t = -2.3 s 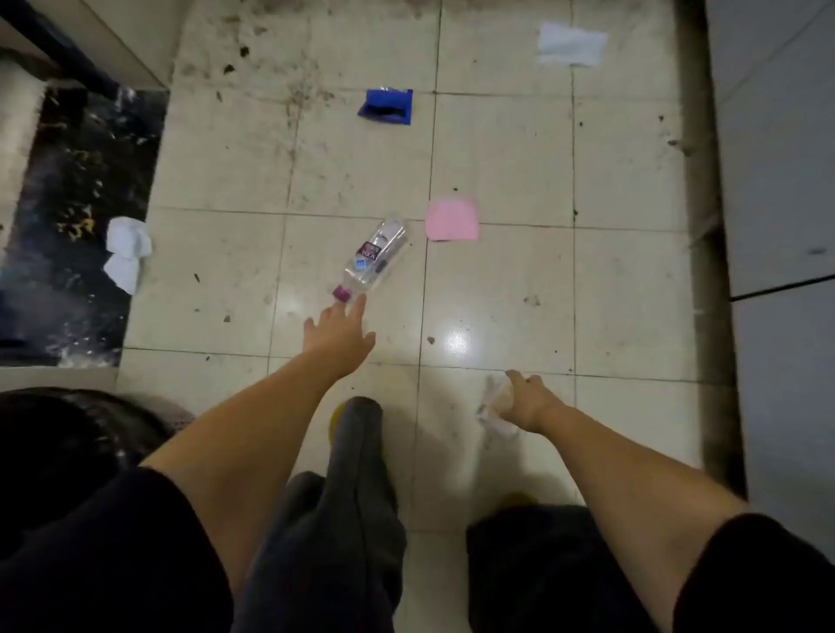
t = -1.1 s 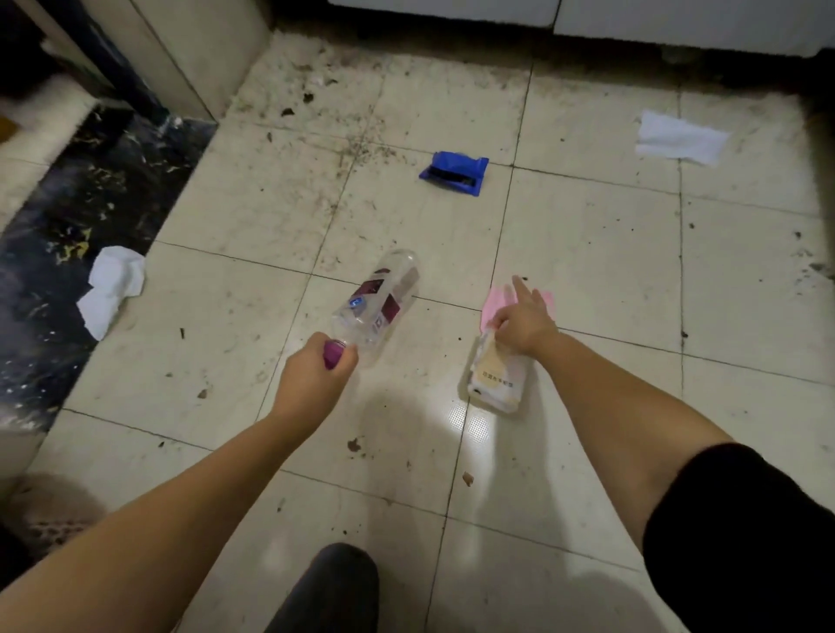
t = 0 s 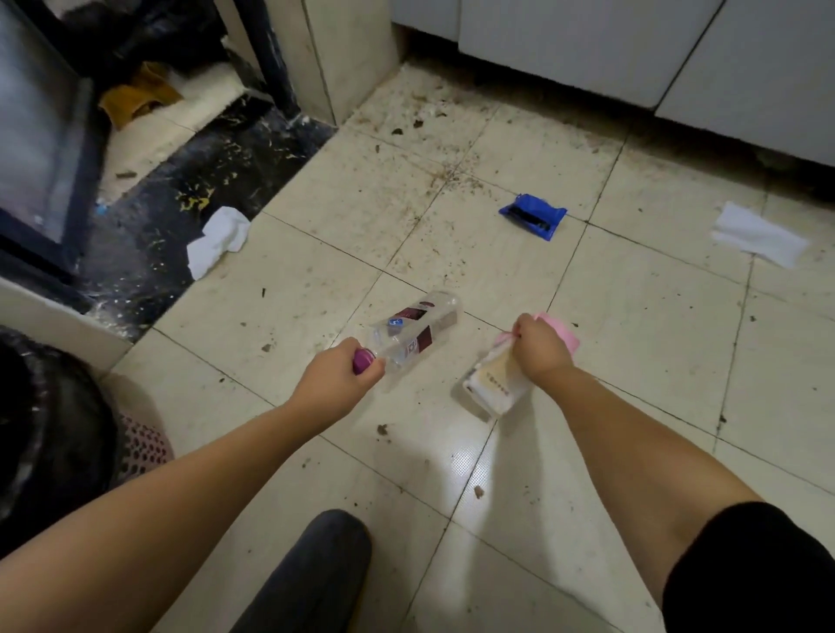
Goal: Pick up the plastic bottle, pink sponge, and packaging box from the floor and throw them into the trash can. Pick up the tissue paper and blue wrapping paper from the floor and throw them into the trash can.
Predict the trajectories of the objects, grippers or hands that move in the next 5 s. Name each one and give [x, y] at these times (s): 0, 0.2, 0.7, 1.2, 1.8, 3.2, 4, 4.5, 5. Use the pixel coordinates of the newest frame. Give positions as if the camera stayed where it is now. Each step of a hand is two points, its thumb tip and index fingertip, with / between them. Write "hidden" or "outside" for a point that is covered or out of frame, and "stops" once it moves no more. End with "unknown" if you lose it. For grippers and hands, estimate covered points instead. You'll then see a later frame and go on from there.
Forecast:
clear plastic bottle with purple cap: [408, 330] [330, 310] hidden outside outside stops
flat pink sponge: [555, 335] [484, 270] outside [1, 403] [92, 449] stops
white and tan packaging box: [497, 381] [429, 337] outside outside [51, 496] stops
crumpled white tissue: [217, 241] [217, 241] [217, 241] [217, 241] [217, 241] [217, 241] [285, 174] hidden hidden
left hand: [382, 354]/[363, 367] [293, 340]/[272, 363] unknown
right hand: [524, 334]/[515, 339] [458, 280]/[449, 281] outside outside outside [295, 248]/[295, 232] [345, 222]/[334, 211] [611, 184]/[600, 173] [754, 246]/[744, 217]

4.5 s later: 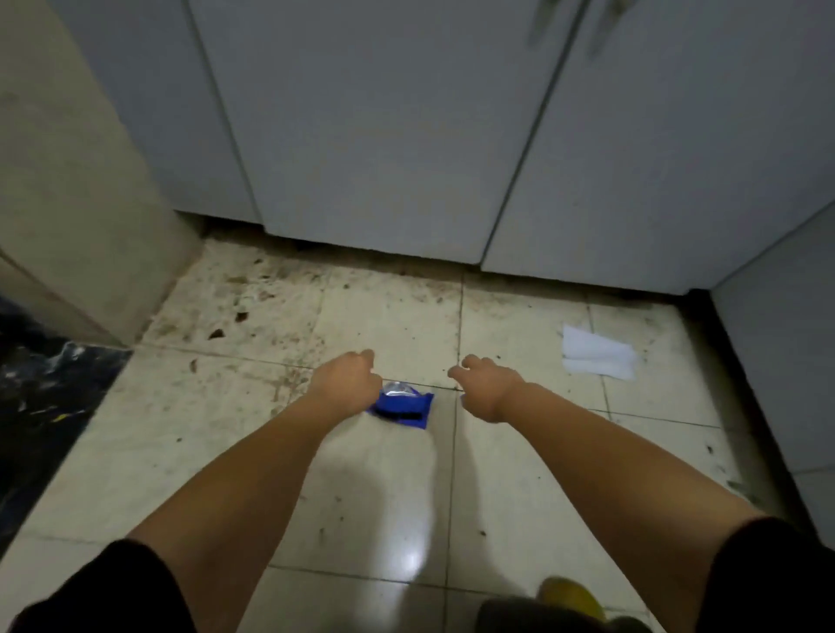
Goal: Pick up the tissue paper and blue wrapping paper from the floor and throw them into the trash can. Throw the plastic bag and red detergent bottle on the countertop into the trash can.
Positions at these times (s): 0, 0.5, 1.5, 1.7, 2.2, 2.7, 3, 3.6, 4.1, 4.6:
crumpled white tissue: hidden hidden [286, 402] [67, 535] hidden outside outside outside hidden hidden
blue wrapper: [403, 406] [399, 407] [278, 352] [60, 432] hidden outside outside outside stops
flat white tissue: [599, 354] [599, 354] [366, 303] [189, 357] hidden outside outside hidden hidden hidden
left hand: [368, 373]/[365, 368] [408, 404]/[402, 397] [280, 350]/[269, 353] [47, 443]/[19, 446] unknown
right hand: [467, 390]/[452, 368] [599, 373]/[581, 342] [389, 294]/[385, 296] [227, 338]/[227, 340] unknown

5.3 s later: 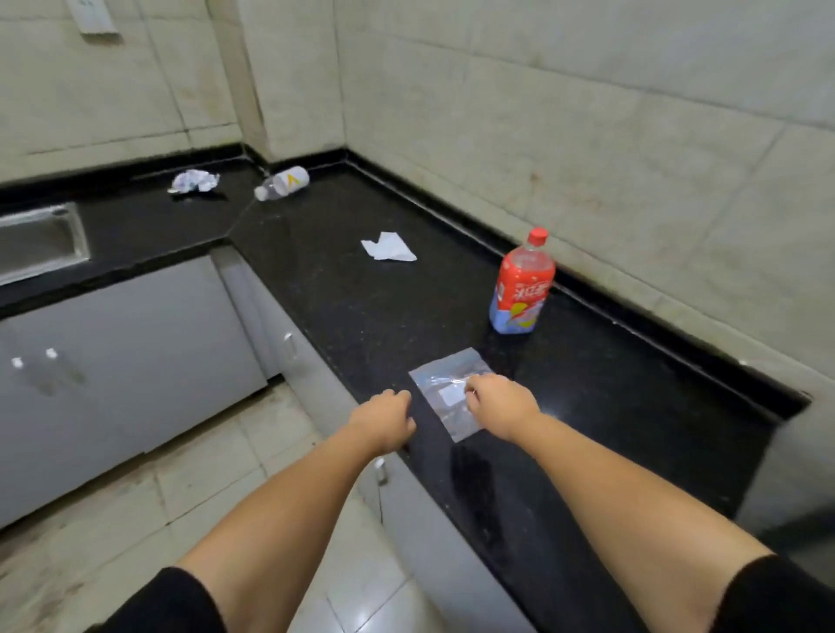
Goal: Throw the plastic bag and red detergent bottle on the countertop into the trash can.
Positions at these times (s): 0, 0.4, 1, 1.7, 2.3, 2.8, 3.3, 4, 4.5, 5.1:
clear plastic bag: [454, 392] [466, 390] [469, 374] [166, 553] hidden outside outside stops
red-labelled bottle: [522, 287] [522, 287] [517, 288] [239, 411] outside outside outside outside outside outside
left hand: [409, 418]/[400, 411] [487, 417]/[479, 360] [443, 375]/[454, 362] [162, 564]/[149, 568] unknown
right hand: [473, 390]/[470, 395] [547, 271]/[548, 268] [524, 252]/[535, 245] [240, 373]/[257, 354] outside outside outside outside outside unknown

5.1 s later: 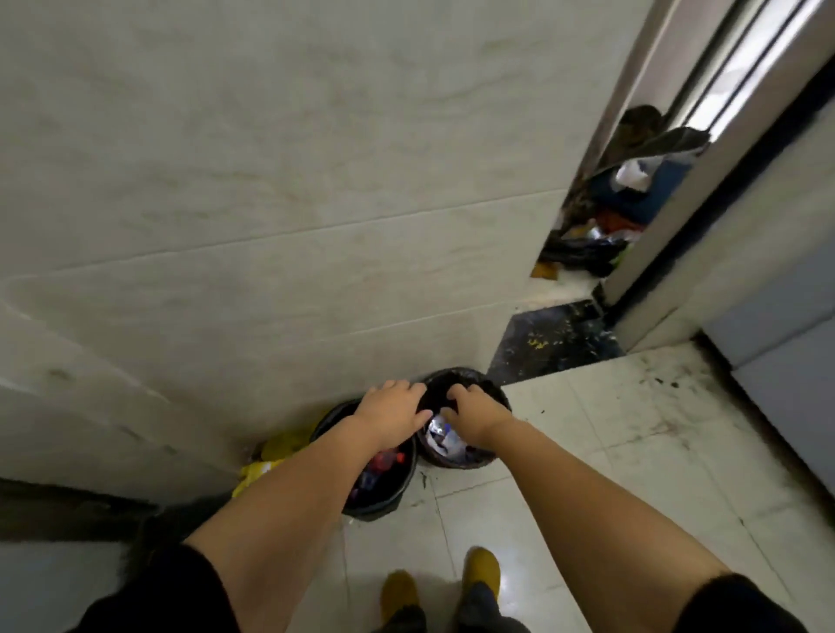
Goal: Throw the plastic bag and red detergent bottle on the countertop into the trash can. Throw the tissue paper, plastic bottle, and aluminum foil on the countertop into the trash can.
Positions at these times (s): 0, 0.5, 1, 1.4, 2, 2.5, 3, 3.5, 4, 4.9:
left hand: [430, 409]/[421, 387] outside outside unknown
right hand: [442, 408]/[451, 398] outside outside unknown

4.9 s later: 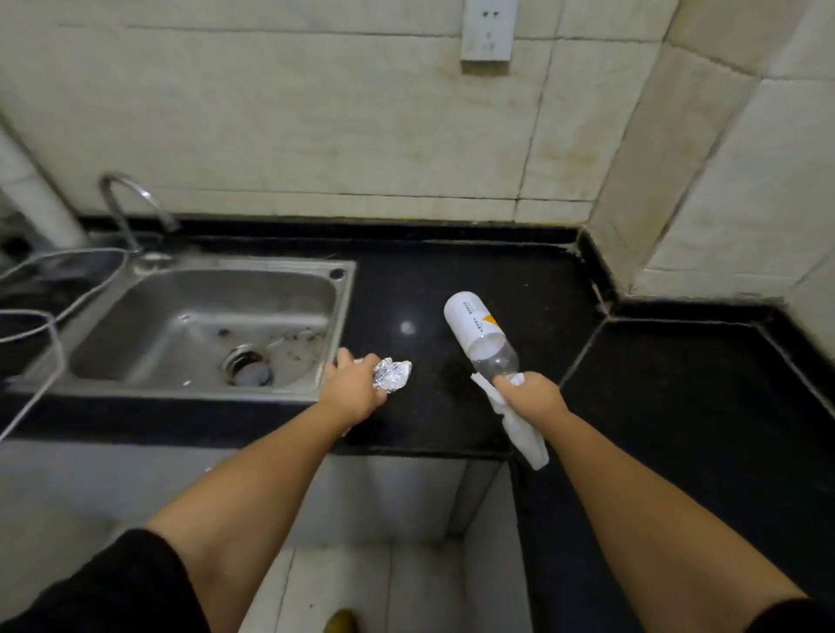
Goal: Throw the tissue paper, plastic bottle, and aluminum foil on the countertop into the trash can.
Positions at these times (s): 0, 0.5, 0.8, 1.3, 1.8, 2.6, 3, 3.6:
folded white tissue: [515, 424] [137, 620] outside hidden hidden hidden outside outside
plastic bottle with white and yellow label: [480, 338] [14, 558] outside hidden hidden outside stops
crumpled aluminum foil: [386, 375] outside hidden hidden hidden hidden outside outside
left hand: [382, 390]/[376, 364] outside unknown
right hand: [496, 377]/[502, 392] [67, 599]/[120, 580] outside unknown

